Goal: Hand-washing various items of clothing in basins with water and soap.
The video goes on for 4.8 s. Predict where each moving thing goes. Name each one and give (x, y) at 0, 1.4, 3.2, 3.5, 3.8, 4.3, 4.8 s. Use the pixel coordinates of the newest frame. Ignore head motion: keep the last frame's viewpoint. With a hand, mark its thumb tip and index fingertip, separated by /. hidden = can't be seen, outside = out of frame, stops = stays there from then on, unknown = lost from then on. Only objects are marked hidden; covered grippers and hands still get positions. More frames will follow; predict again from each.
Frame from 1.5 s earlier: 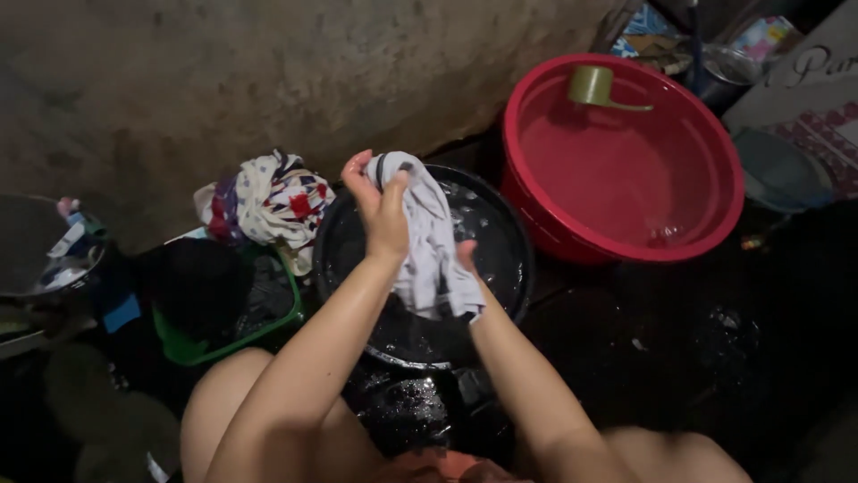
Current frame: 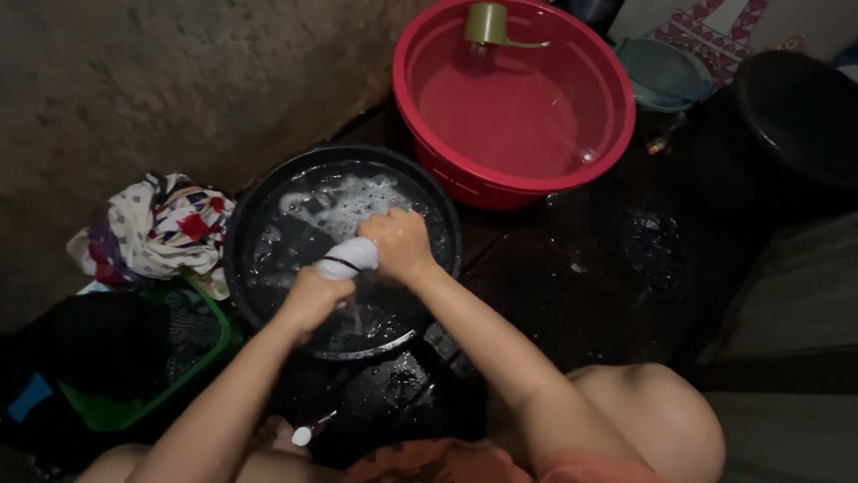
white garment with dark trim: (349, 258) (329, 252) outside outside stops
green rectangular plastic tub: (150, 360) (150, 360) (150, 360) (150, 360) (150, 360) (171, 368) (189, 362)
left hand: (349, 288)/(349, 281) (392, 300)/(390, 259) outside outside outside (216, 339)/(191, 337) (261, 341)/(225, 333)
right hand: (359, 246)/(367, 242) (323, 259)/(314, 212) unknown

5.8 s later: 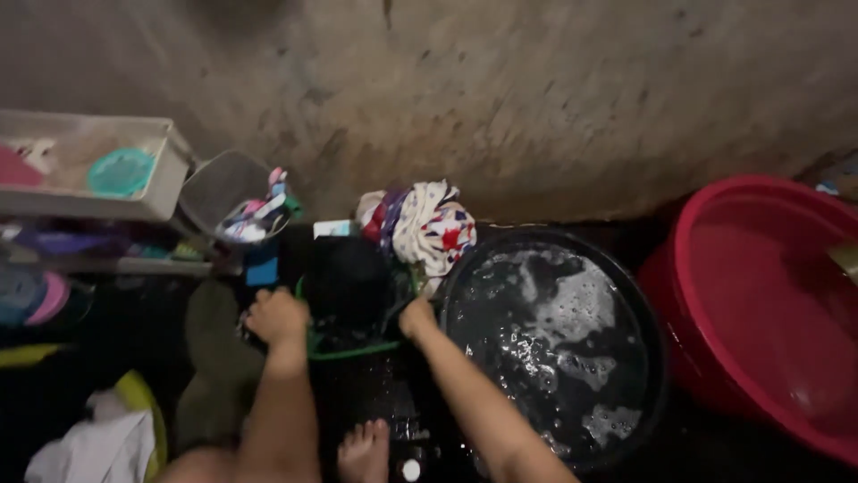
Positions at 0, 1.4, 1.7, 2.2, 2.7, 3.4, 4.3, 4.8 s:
green rectangular plastic tub: (354, 311) (586, 328) (767, 453) outside outside (798, 447) (596, 331) (615, 302)
bundle of black clothes: (349, 282) (582, 307) (797, 430) outside outside outside (568, 328) (553, 338)
left hand: (290, 300)/(284, 297) (500, 291)/(491, 271) (672, 350)/(635, 323) outside/(705, 476) outside (662, 357)/(702, 383) (514, 322)/(518, 332) (502, 340)/(496, 329)
right hand: (408, 311)/(420, 295) (671, 333)/(675, 320) outside outside outside (741, 443)/(755, 448) (582, 346)/(589, 327) (604, 323)/(605, 320)

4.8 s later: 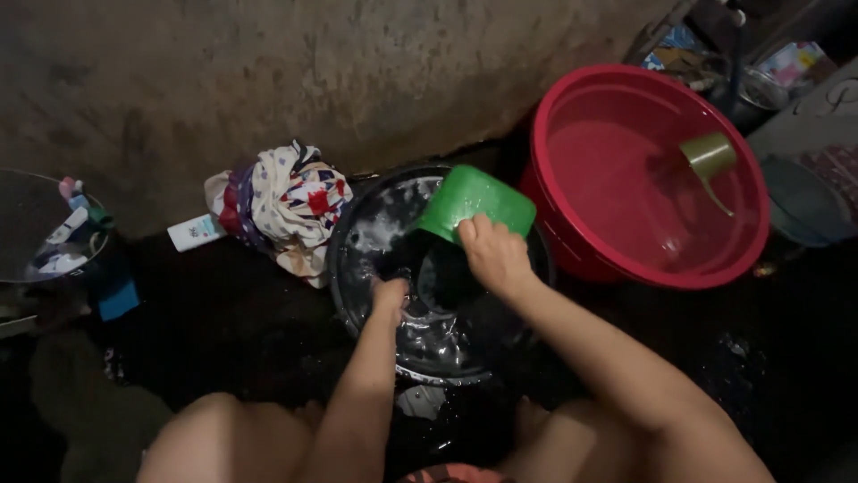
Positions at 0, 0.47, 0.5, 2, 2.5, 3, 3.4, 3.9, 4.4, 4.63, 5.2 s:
green rectangular plastic tub: (476, 215) (479, 219) (483, 216) (695, 432) (612, 421) (619, 419) (640, 422) stops
small light blue garment: hidden (465, 278) (465, 278) (465, 278) (465, 278) (465, 278) (480, 266) (451, 291) (441, 313) (444, 304) (522, 228)
bundle of black clothes: (429, 268) (422, 250) stops
left hand: (407, 284)/(400, 275) (382, 289)/(355, 270) (381, 288)/(356, 268) unknown
right hand: (475, 237)/(475, 234) (494, 233)/(497, 232) (498, 230)/(502, 230) outside (638, 472)/(641, 462) (653, 441)/(673, 441) (516, 298)/(503, 280) (462, 293)/(467, 284) (442, 303)/(445, 295) (457, 315)/(456, 303) (603, 196)/(597, 174)

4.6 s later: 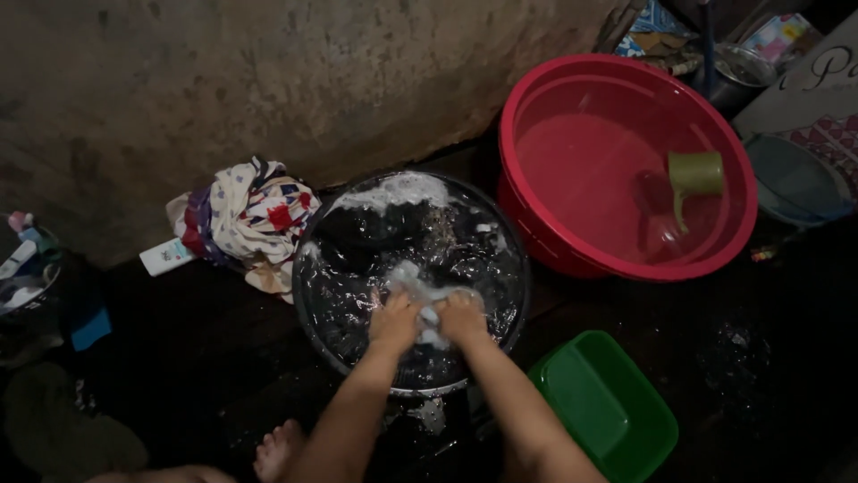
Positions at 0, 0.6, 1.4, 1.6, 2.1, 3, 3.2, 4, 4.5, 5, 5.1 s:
small light blue garment: (426, 303) (480, 224) (419, 318) (424, 299) (418, 303) (456, 250) (453, 259) (431, 287) (568, 346) (573, 400) (573, 400)
small black garment with white print: hidden hidden hidden hidden hidden hidden hidden hidden (448, 309) (466, 261) (452, 255)
left hand: (425, 328)/(424, 300) (440, 304)/(435, 284) (415, 330)/(402, 299) (446, 318)/(434, 281) (424, 324)/(404, 287) (459, 240)/(448, 200) (492, 227)/(483, 201) (439, 254)/(446, 265) (465, 336)/(462, 308) (460, 232)/(462, 226) (432, 217)/(433, 208)
right hand: (441, 314)/(440, 301) (514, 181)/(499, 159) (432, 307)/(426, 302) (432, 269)/(420, 267) (437, 281)/(420, 267) (503, 222)/(483, 225) (474, 234)/(426, 241) (431, 239)/(435, 259) (527, 307)/(545, 316) (448, 308)/(446, 278) (460, 287)/(454, 263)

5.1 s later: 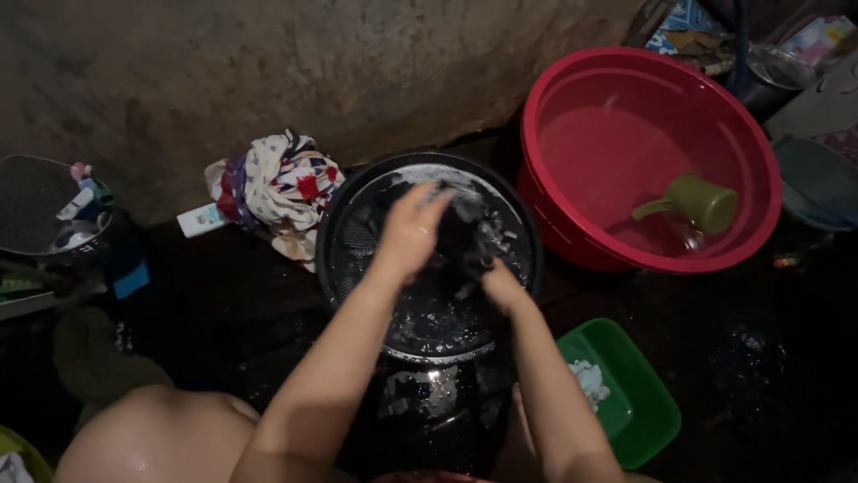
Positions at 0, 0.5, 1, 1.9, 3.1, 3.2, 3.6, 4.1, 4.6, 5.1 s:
small black garment with white print: (466, 241) (422, 279) (429, 292) (419, 282) (421, 270) (428, 269) (535, 297) (555, 339) (574, 382) (574, 382)
small dark leopard-print garment: hidden hidden hidden hidden hidden hidden hidden (470, 277) (425, 264) (424, 282)
left hand: (450, 200)/(451, 192) (420, 257)/(430, 263) (412, 286)/(411, 285) (414, 296)/(405, 269) (413, 252)/(428, 259) (423, 256)/(433, 268) (490, 280)/(485, 279) (472, 259)/(474, 252) (399, 235)/(427, 244) (426, 276)/(418, 266)
right hand: (472, 274)/(468, 251) (432, 280)/(436, 268) (452, 285)/(444, 284) (438, 294)/(424, 273) (406, 244)/(417, 256) (419, 239)/(424, 251) (524, 264)/(527, 278) (471, 307)/(481, 257) (419, 244)/(424, 234) (431, 298)/(422, 272)

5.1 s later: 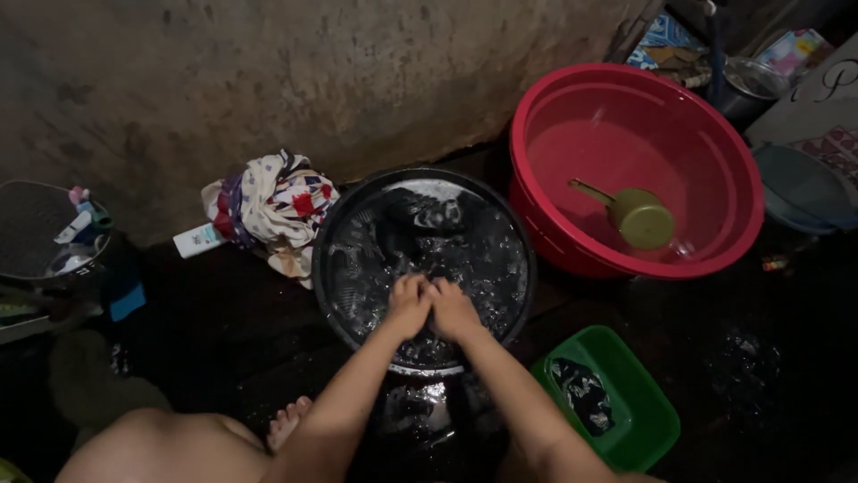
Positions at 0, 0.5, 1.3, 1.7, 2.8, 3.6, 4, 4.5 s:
small dark leopard-print garment: (428, 293) (404, 278) (439, 282) (570, 329) (600, 388) stops
small dark gray patterned garment: hidden hidden hidden (451, 300) (441, 296) (444, 248) (469, 269) (447, 293)
left hand: (429, 287)/(421, 278) (390, 273)/(417, 270) (438, 270)/(448, 282) (478, 321)/(467, 290) (428, 298)/(418, 293) (429, 249)/(421, 212) (436, 242)/(460, 241) (458, 320)/(458, 308)
right hand: (434, 309)/(425, 283) (391, 288)/(403, 274) (436, 254)/(440, 268) (552, 299)/(553, 305) (462, 309)/(461, 286) (486, 279)/(475, 226) (441, 296)/(431, 270) (457, 268)/(426, 255)

